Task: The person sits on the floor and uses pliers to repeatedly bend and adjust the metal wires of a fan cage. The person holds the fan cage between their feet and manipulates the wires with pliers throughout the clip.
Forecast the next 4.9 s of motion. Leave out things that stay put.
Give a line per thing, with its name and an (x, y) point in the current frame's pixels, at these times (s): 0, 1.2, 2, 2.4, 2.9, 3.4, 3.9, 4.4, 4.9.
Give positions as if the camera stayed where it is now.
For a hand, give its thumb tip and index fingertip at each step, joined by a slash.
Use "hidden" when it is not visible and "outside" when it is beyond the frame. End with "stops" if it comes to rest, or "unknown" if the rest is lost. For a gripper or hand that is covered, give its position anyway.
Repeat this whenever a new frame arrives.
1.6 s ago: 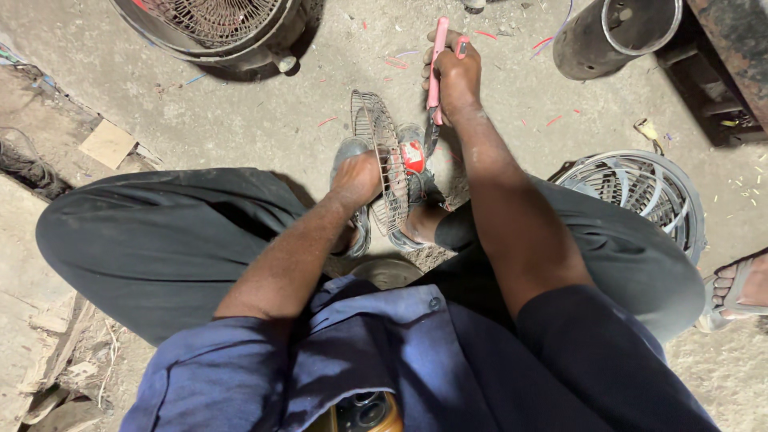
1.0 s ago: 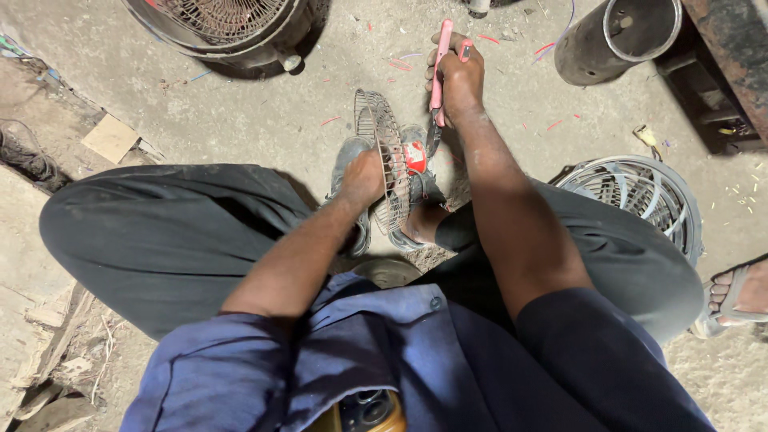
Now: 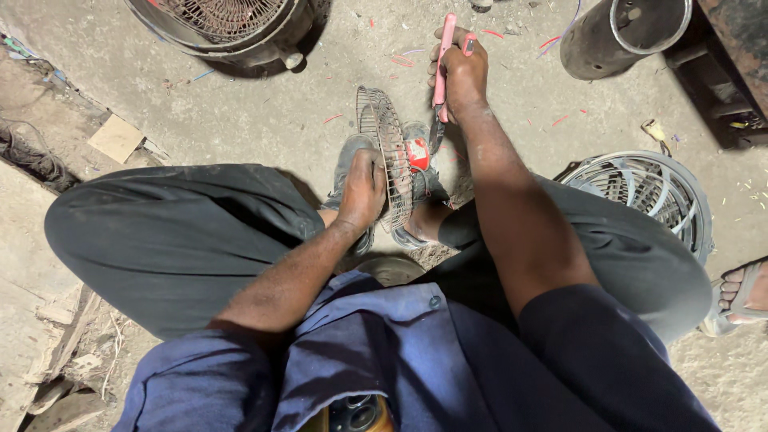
small silver wrench: hidden hidden (367, 149) (384, 209) (376, 177) hidden hidden hidden hidden
left hand: (380, 166)/(378, 161) (384, 131)/(379, 118) (363, 134)/(359, 133) (383, 189)/(383, 190) (375, 182)/(375, 188) (396, 196)/(389, 167) (398, 188)/(406, 164) (401, 162)/(402, 167) (393, 135)/(395, 137)

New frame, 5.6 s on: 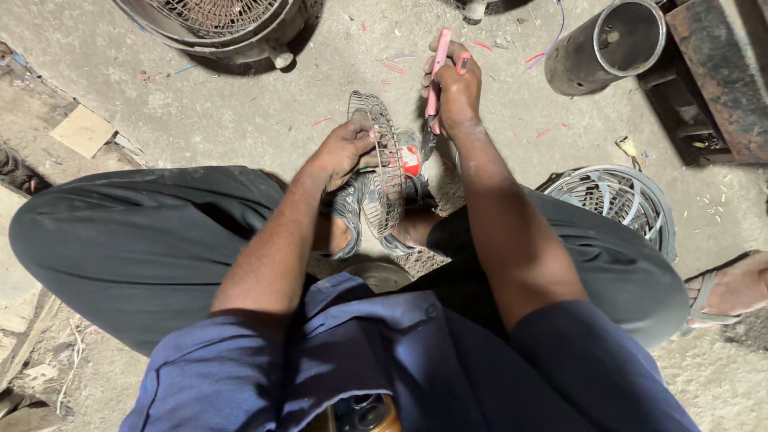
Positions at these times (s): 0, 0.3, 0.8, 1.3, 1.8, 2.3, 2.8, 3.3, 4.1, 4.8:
pink-handled pliers: (434, 98) (435, 123) (456, 120) (438, 107) (436, 105) (430, 96) (431, 94) (431, 92) (441, 102) (443, 104)
left hand: (379, 131)/(385, 129) (373, 113)/(373, 109) (387, 150)/(365, 117) (383, 175)/(384, 157) (381, 183)/(386, 168) (382, 189)/(385, 167) (382, 186)/(381, 164) (385, 192)/(395, 175) (373, 135)/(375, 132) (368, 124)/(357, 114)
right hand: (442, 71)/(435, 46) (436, 100)/(432, 91) (473, 108)/(476, 94) (449, 96)/(443, 66) (443, 90)/(436, 60) (432, 68)/(425, 45) (431, 64)/(423, 43) (435, 70)/(425, 45) (454, 83)/(454, 70) (457, 89)/(456, 75)

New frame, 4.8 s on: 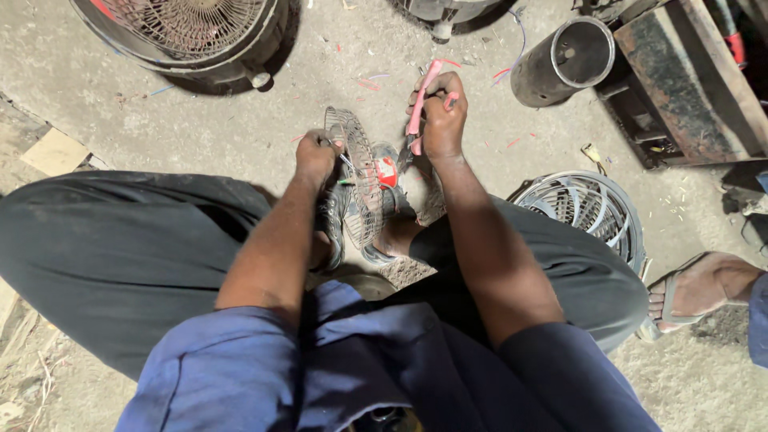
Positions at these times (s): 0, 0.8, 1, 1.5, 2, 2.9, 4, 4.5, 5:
small silver wrench: (342, 157) (337, 180) (339, 179) hidden hidden (355, 170) hidden hidden hidden
left hand: (346, 139)/(336, 130) (327, 167)/(319, 188) (331, 165)/(328, 184) (361, 208)/(368, 218) (343, 165)/(349, 167) (361, 178)/(361, 168) (355, 187)/(351, 161) (355, 181)/(350, 174) (358, 192)/(364, 184)

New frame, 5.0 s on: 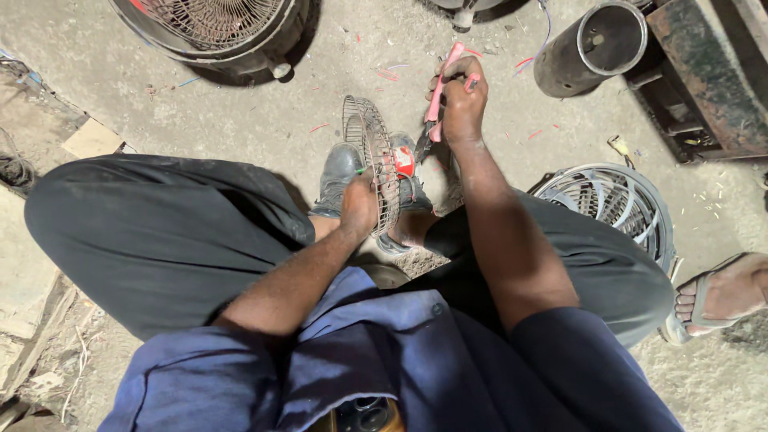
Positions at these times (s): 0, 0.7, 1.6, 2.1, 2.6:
left hand: (375, 182)/(381, 175) (384, 193)/(388, 166) (392, 195)/(396, 173) (380, 173)/(396, 170) (382, 190)/(387, 176)
right hand: (449, 87)/(447, 73) (444, 85)/(441, 74) (438, 88)/(432, 79) stops

